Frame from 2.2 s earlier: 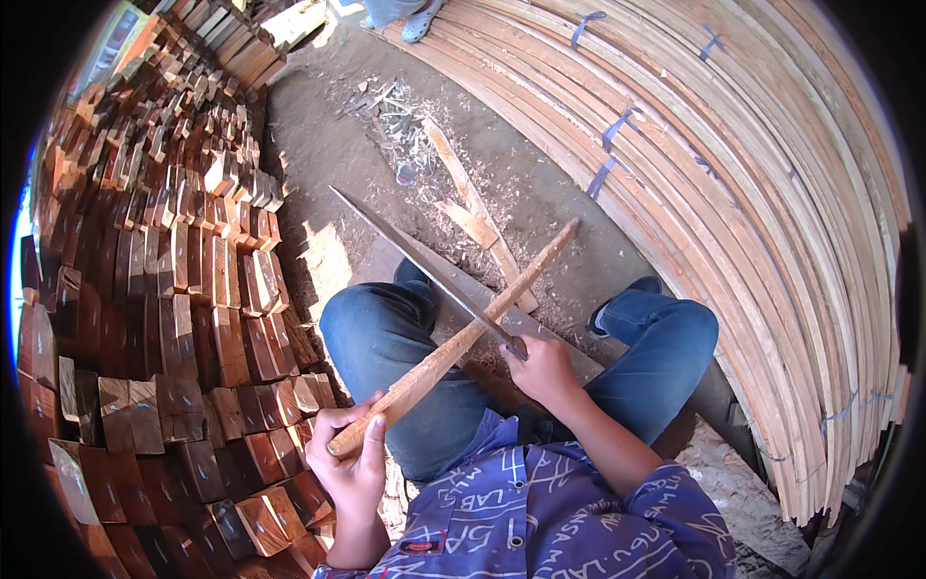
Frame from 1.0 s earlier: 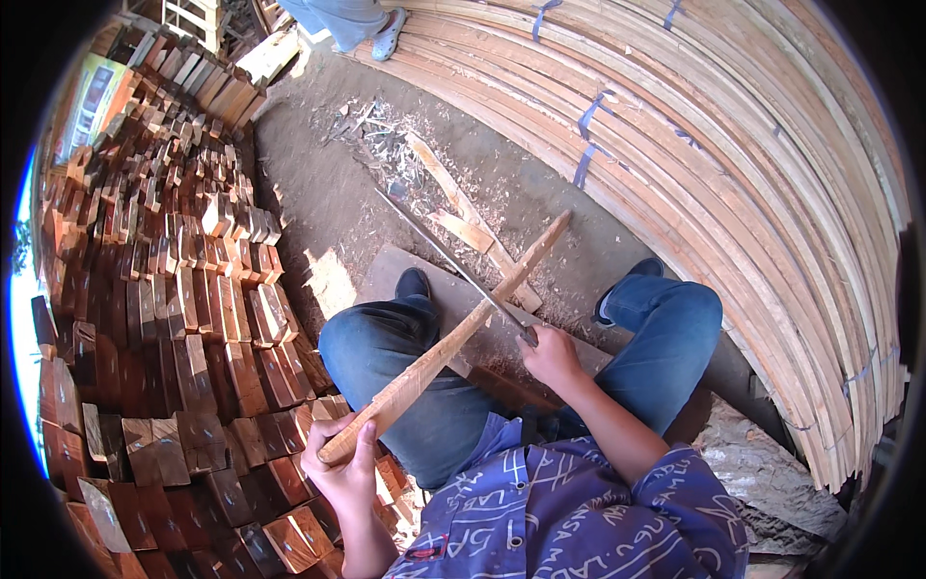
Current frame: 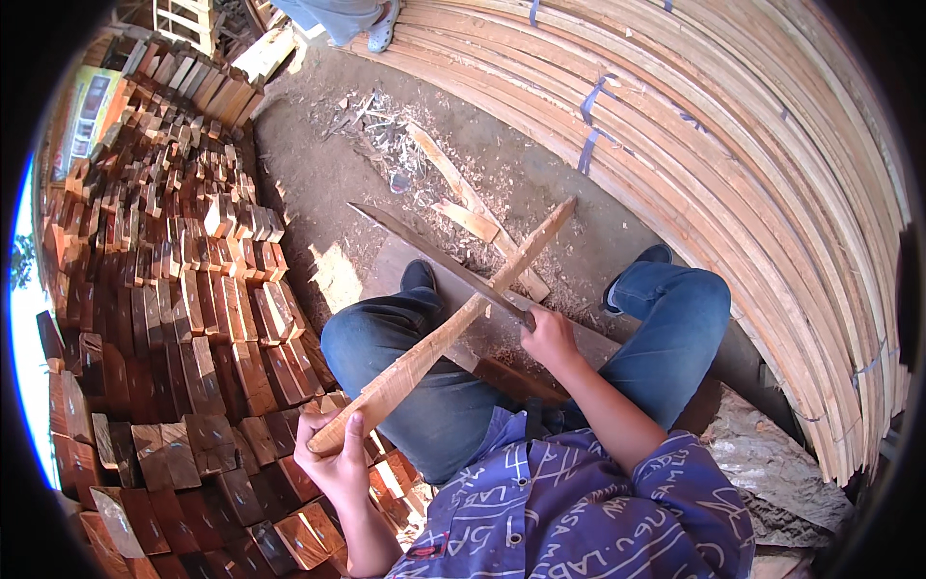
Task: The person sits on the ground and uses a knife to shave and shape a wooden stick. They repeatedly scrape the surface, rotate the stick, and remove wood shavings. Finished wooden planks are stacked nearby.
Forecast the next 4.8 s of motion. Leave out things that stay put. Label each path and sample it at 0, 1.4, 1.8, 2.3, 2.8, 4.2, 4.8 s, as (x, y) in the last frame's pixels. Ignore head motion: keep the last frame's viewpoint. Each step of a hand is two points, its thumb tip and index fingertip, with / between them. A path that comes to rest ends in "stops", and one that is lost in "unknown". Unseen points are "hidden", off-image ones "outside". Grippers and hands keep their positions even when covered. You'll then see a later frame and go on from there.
long machete knife: (443, 261) (399, 275) (369, 319) (360, 300) (493, 230) (383, 299) (357, 321)
carved paddle-shaped wooden stick: (451, 330) (447, 321) (458, 333) (479, 354) (473, 347) (460, 337) (456, 330)
left hand: (352, 410)/(338, 420) (319, 404)/(312, 410) (336, 423)/(326, 426) (374, 443)/(359, 442) (359, 441)/(344, 441) (337, 424)/(326, 426) (325, 422)/(316, 422)
right hand: (521, 326)/(529, 315) (493, 344)/(499, 333) (486, 349)/(496, 334) (486, 372)/(487, 352) (546, 324)/(554, 323) (501, 354)/(507, 339) (484, 367)/(490, 352)

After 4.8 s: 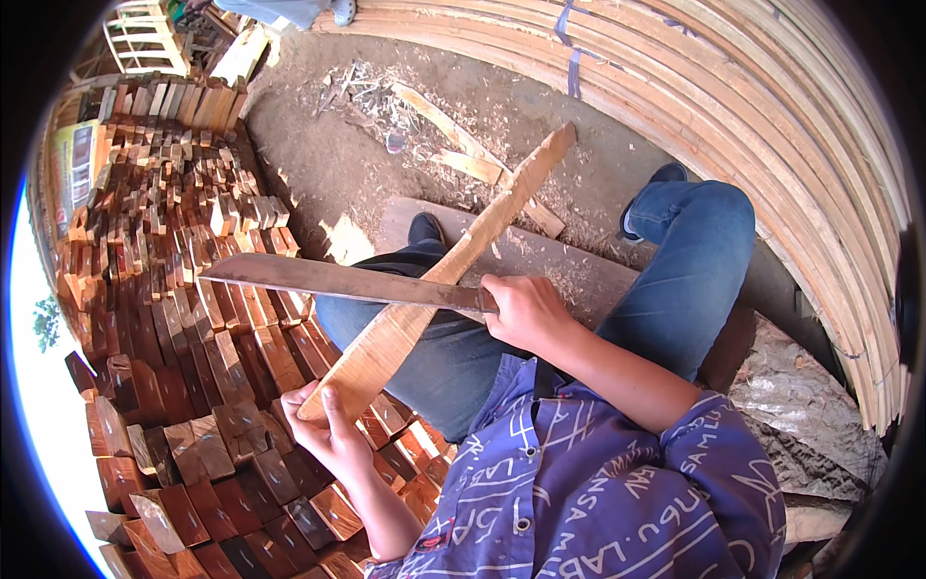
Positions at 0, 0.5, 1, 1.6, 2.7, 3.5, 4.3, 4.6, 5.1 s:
long machete knife: (350, 282) (491, 161) (513, 170) (502, 178) (433, 229) (499, 156) (559, 165) (561, 165) (539, 155)
carved paddle-shaped wooden stick: (446, 275) (440, 279) (470, 293) (466, 285) (435, 263) (460, 271) (440, 225) (411, 198) (372, 168)
left hand: (322, 388)/(315, 390) (330, 382)/(319, 384) (415, 414)/(391, 419) (432, 431)/(405, 428) (394, 409)/(362, 404) (402, 397)/(367, 396) (346, 272)/(305, 255) (316, 215)/(284, 192) (284, 165)/(282, 145)
right hand: (488, 312)/(492, 294) (550, 246)/(563, 251) (572, 247)/(582, 250) (573, 260)/(582, 259) (545, 279)/(550, 269) (568, 243)/(573, 240) (585, 227)/(596, 231) (588, 232)/(602, 242) (584, 230)/(593, 231)

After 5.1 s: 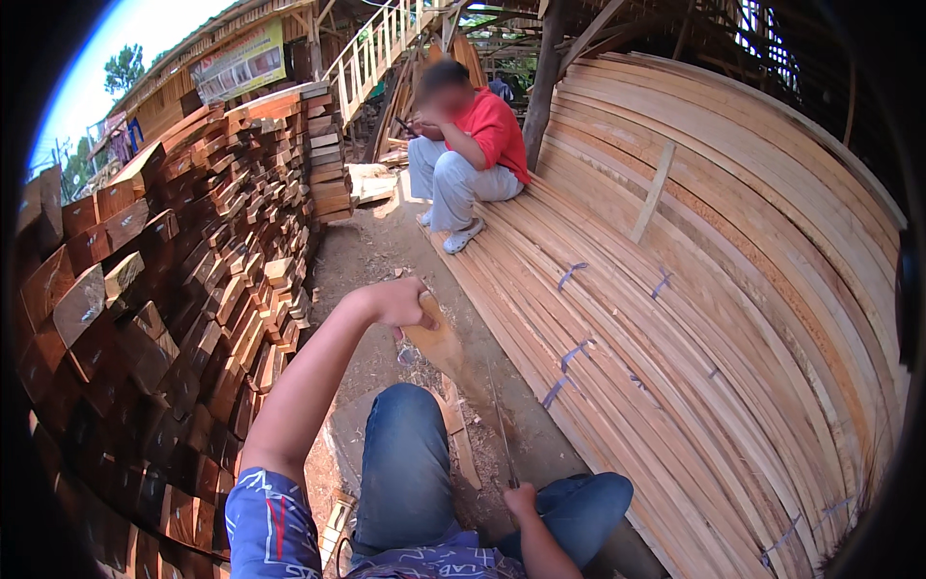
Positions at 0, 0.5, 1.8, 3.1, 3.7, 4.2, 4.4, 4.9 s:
long machete knife: (502, 427) (492, 430) (478, 364) (452, 372) (485, 417) (425, 392) (456, 414) (491, 412)
carved paddle-shaped wooden stick: (460, 365) (458, 338) (449, 371) (439, 364) (461, 375) (420, 353) (427, 351) (437, 357)
left hand: (432, 326)/(431, 315) (440, 288)/(446, 280) (448, 404)/(422, 391) (428, 380)/(393, 377) (424, 399)/(402, 402) (357, 321)/(360, 327) (368, 328)/(368, 327) (374, 356)/(371, 331)
right hand: (502, 487)/(507, 491) (497, 485)/(504, 489) (485, 441)/(474, 464) (452, 441)/(460, 460) (468, 460)/(473, 469) (441, 465)/(451, 472) (452, 480)/(463, 487) (478, 481)/(486, 488)

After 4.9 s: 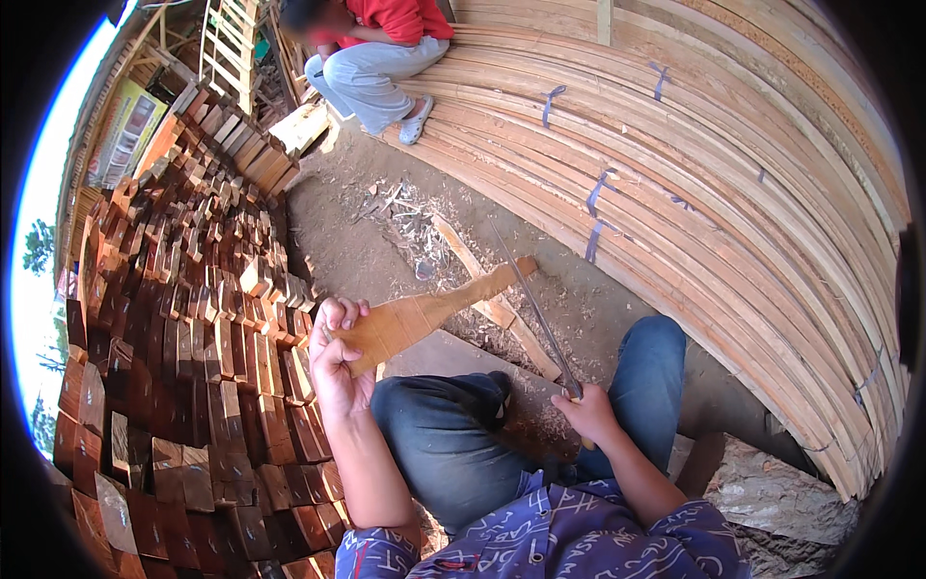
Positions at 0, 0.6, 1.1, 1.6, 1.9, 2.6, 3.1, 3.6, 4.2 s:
long machete knife: (535, 310) (484, 276) (432, 321) (429, 324) (458, 327) (462, 314) (461, 307) (418, 330) (463, 310)
carved paddle-shaped wooden stick: (431, 308) (453, 329) (469, 346) (462, 357) (460, 358) (469, 352) (467, 350) (462, 359) (463, 359)
left hand: (355, 356)/(335, 327) (324, 389)/(330, 390) (322, 413)/(366, 434) (303, 427)/(365, 431) (304, 433)/(367, 429) (293, 424)/(367, 428) (290, 422)/(374, 435) (299, 426)/(387, 439) (296, 416)/(380, 430)
right hand: (554, 398)/(566, 400) (517, 387)/(535, 391) (508, 389)/(517, 390) (503, 392)/(513, 393) (529, 387)/(537, 388) (524, 383)/(531, 386) (523, 376)/(530, 376) (511, 387)/(516, 377) (529, 375)/(536, 375)

